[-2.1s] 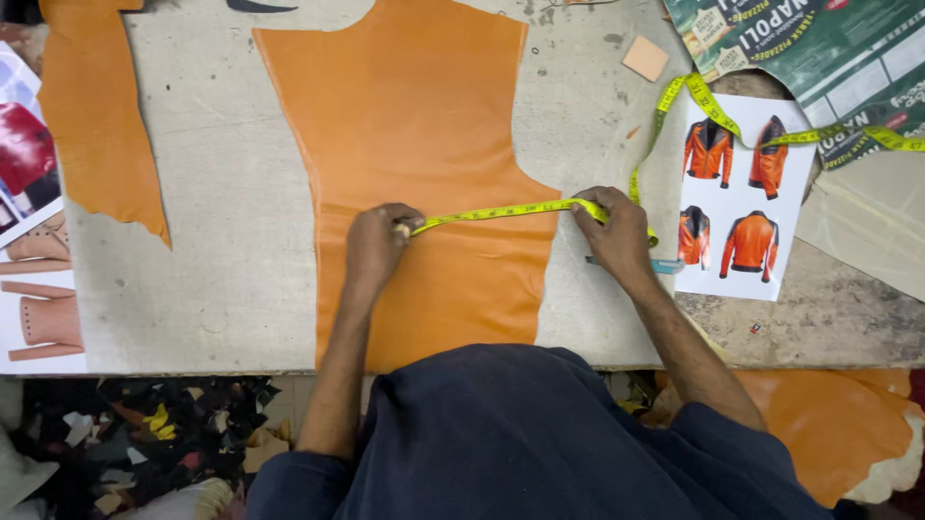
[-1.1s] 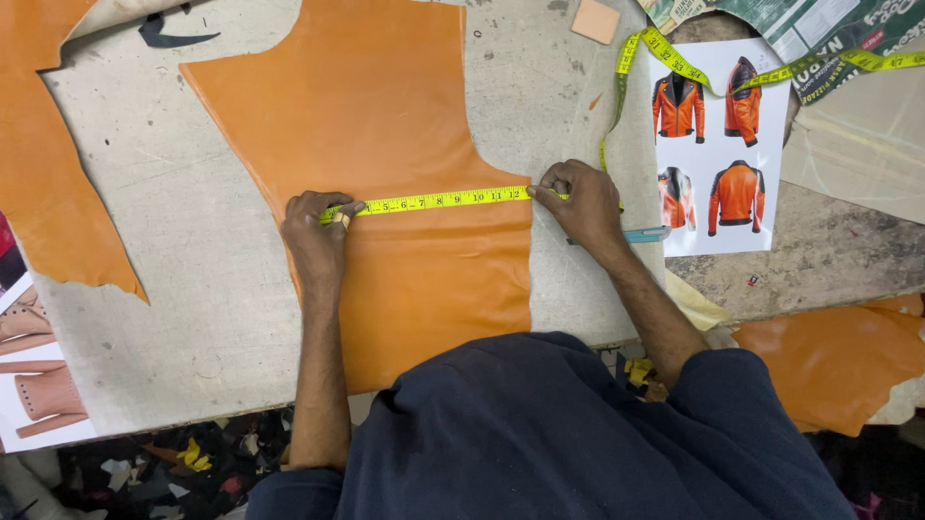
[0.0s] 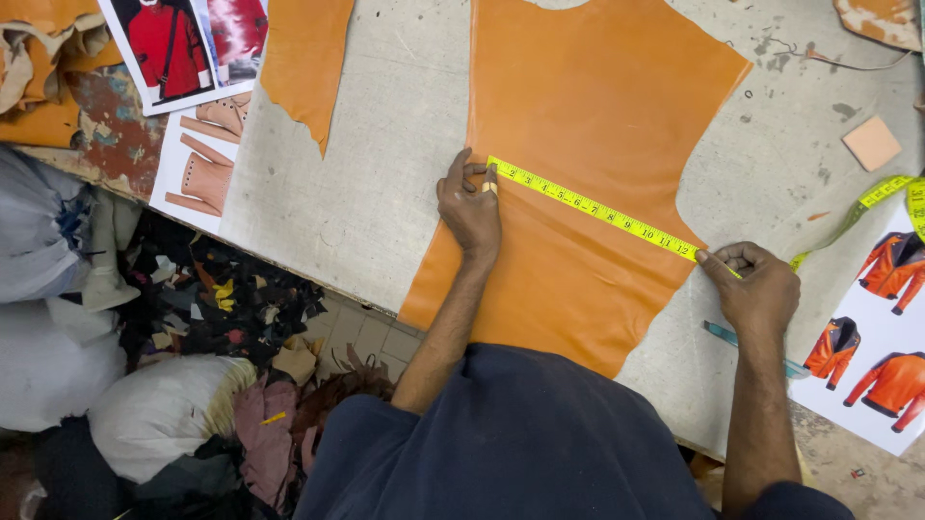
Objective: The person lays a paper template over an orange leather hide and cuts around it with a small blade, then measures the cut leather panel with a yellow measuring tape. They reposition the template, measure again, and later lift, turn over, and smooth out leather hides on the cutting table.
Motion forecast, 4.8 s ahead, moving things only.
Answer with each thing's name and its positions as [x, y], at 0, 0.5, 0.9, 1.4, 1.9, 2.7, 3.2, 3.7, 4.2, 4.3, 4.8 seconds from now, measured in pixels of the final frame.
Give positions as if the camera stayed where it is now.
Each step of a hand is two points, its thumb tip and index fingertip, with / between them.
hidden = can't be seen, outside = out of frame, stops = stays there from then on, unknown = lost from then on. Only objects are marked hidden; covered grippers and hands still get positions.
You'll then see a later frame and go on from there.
left hand: [493, 172]/[467, 152] [486, 172]/[472, 158] [491, 179]/[483, 173] [486, 173]/[484, 176] [487, 171]/[482, 173] [486, 169]/[453, 143] [486, 168]/[458, 146] [485, 168]/[456, 145] [484, 169]/[455, 146] [483, 169]/[455, 145] [483, 172]/[464, 151]

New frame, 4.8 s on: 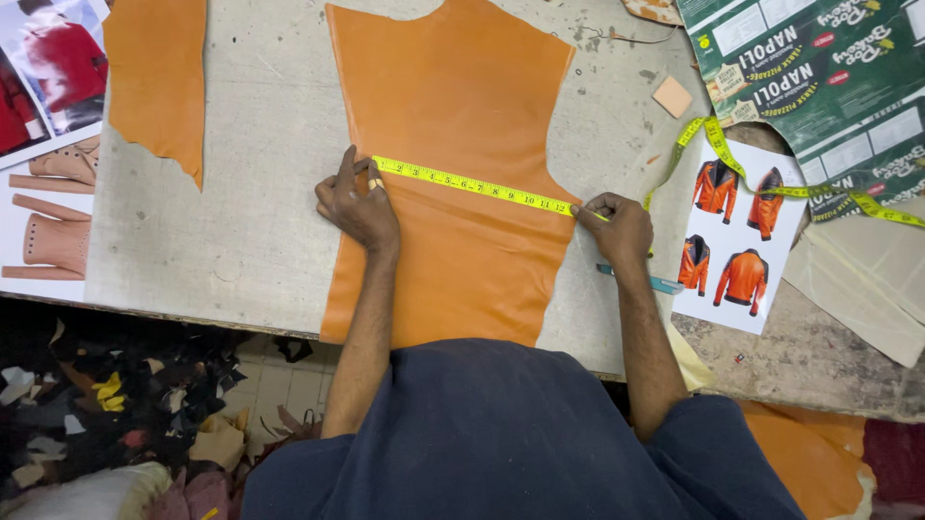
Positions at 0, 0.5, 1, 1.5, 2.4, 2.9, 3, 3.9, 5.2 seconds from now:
yellow measuring tape: [681, 143] [680, 155] [681, 166] [682, 171] [682, 175] [761, 167] stops
teal craft knife: [655, 283] [655, 283] [655, 283] [655, 283] [655, 283] [655, 283] [609, 278] hidden [536, 213]
green printed paper template: [824, 79] [824, 79] [824, 79] [824, 79] [824, 79] [824, 79] [824, 79] [784, 49] [432, 228]
left hand: [375, 168]/[352, 149] [375, 171]/[355, 152] [372, 178]/[352, 157] [374, 183]/[353, 160] [372, 174]/[358, 161] [376, 170]/[363, 145] [417, 173]/[390, 137] [526, 216]/[529, 202] [336, 284]/[332, 230]
right hand: [576, 211]/[589, 215] [572, 214]/[585, 218] [568, 219]/[584, 222] [567, 221]/[585, 223] [566, 225]/[583, 224] [667, 265]/[691, 246] [622, 299]/[623, 284] [741, 60]/[757, 63] [502, 238]/[517, 235]

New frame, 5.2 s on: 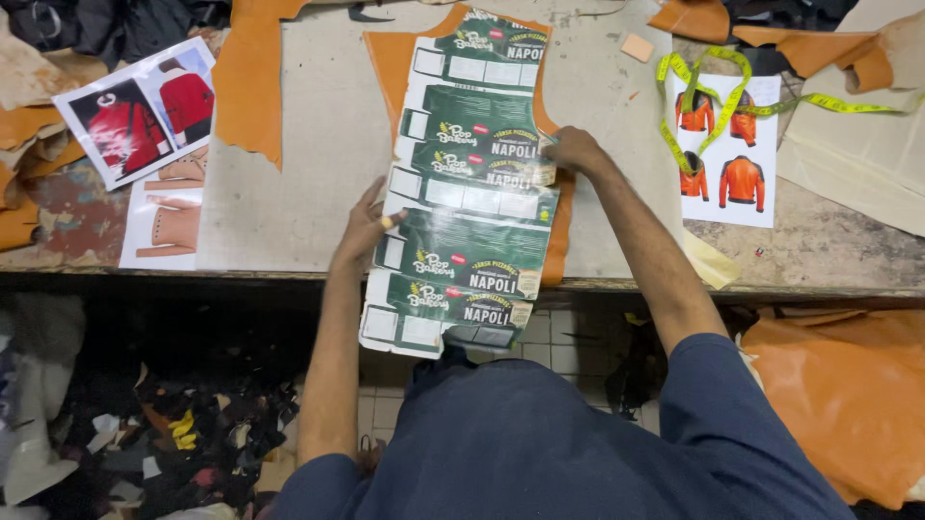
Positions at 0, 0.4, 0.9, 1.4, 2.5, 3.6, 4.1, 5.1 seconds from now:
teal craft knife: [549, 139] [569, 181] [555, 159] [564, 161] [547, 100] [559, 88] [554, 89] [528, 48]
green printed paper template: [465, 188] [475, 193] [471, 182] [479, 183] [481, 151] [471, 145] stops
left hand: [396, 198]/[388, 164] [415, 211]/[401, 168] [409, 210]/[397, 173] [420, 211]/[406, 176] [536, 64]/[528, 23] [550, 196]/[559, 146] [549, 191]/[561, 149] [519, 110]/[525, 76]
right hand: [524, 147]/[536, 150] [545, 170]/[571, 126] [543, 162]/[552, 133] [554, 157]/[561, 128] [549, 171]/[558, 140] [567, 152]/[575, 142] [565, 157]/[572, 150] [545, 135]/[557, 124]

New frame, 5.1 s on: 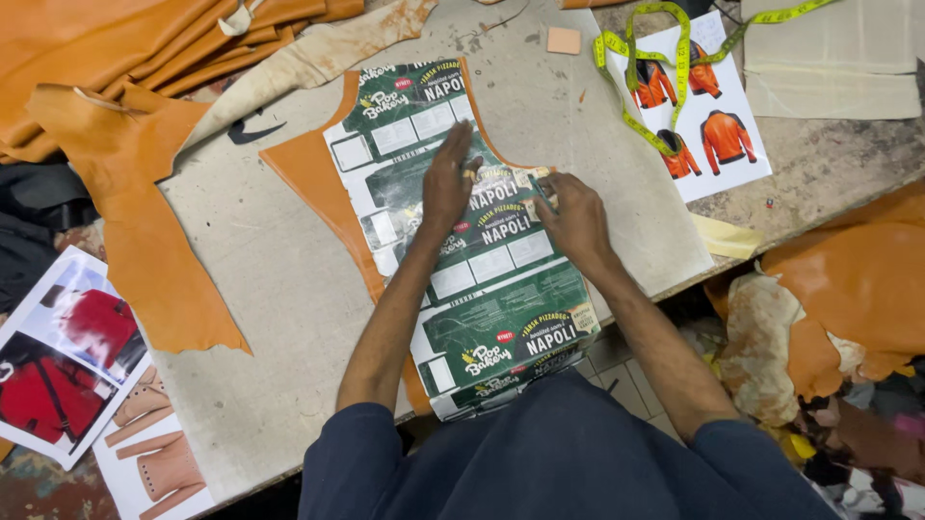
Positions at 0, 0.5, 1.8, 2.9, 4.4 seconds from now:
teal craft knife: [546, 194] [460, 63] [529, 172] hidden [595, 263]
left hand: [484, 164]/[476, 128] [477, 143]/[462, 69] [484, 139]/[463, 80] [482, 140]/[481, 109] [460, 189]/[426, 146]
right hand: [537, 196]/[543, 178] [450, 60]/[454, 45] [529, 179]/[522, 168] [531, 176]/[521, 164] [576, 271]/[589, 257]

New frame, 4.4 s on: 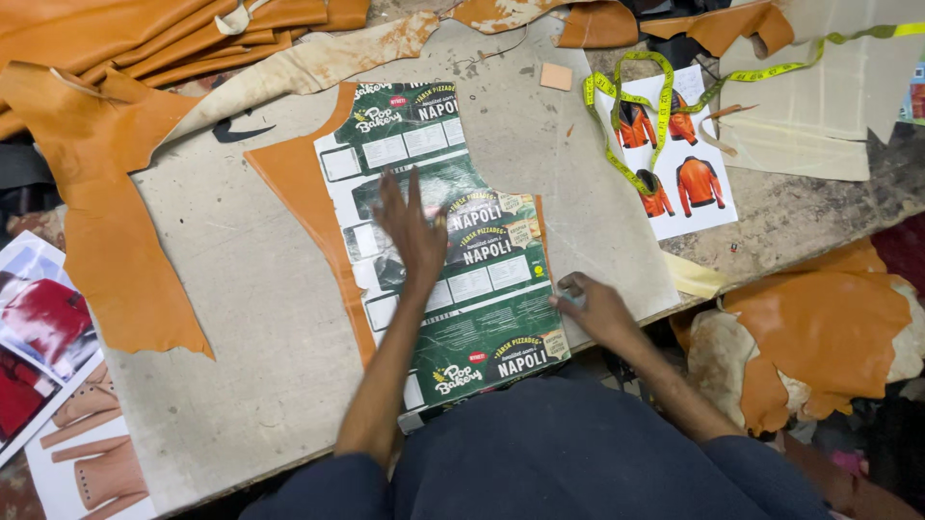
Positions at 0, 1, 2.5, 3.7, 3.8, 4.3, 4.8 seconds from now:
yellow measuring tape: [662, 69] [662, 69] [746, 18] [735, 19] stops
orange leather jacket panel: [301, 188] [402, 243] [400, 241] outside outside stops
teal craft knife: [568, 295] hidden [781, 160] stops
green printed paper template: [448, 257] [785, 36] [815, 48] stops
long ragged orange leather offcut: [94, 166] [94, 166] [94, 166] [94, 166] [147, 120] [135, 145] [140, 210]
left hand: [442, 211]/[413, 167] [395, 328]/[347, 342] [377, 318]/[368, 324] outside [584, 1]/outside [212, 141]/[198, 126] [199, 307]/[149, 336]
right hand: [549, 300]/[563, 287] outside outside [667, 230]/[662, 211] [667, 229]/[662, 210] [658, 222]/[654, 206] [591, 246]/[580, 228]

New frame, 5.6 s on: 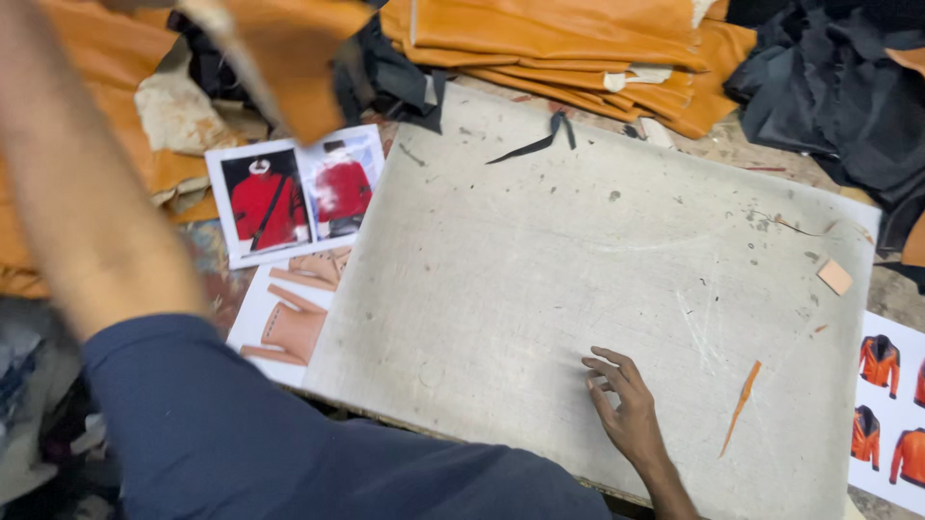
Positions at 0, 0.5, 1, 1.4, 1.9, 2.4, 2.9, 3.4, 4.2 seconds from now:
long ragged orange leather offcut: [282, 58] [188, 129] stops
large orange leather hide: [556, 29] outside [550, 25] [733, 503] [617, 393] outside outside outside [629, 353]
left hand: [263, 38]/[239, 4] [392, 182]/[403, 146] [492, 161]/[493, 108] [455, 297]/[477, 282] [433, 370]/[399, 341] [645, 489]/[650, 454] [671, 480]/[680, 444] unknown
right hand: [589, 382]/[585, 360] [659, 74]/[654, 39] [627, 201]/[610, 182] outside outside/[674, 514] outside outside outside [807, 507]/[843, 483]

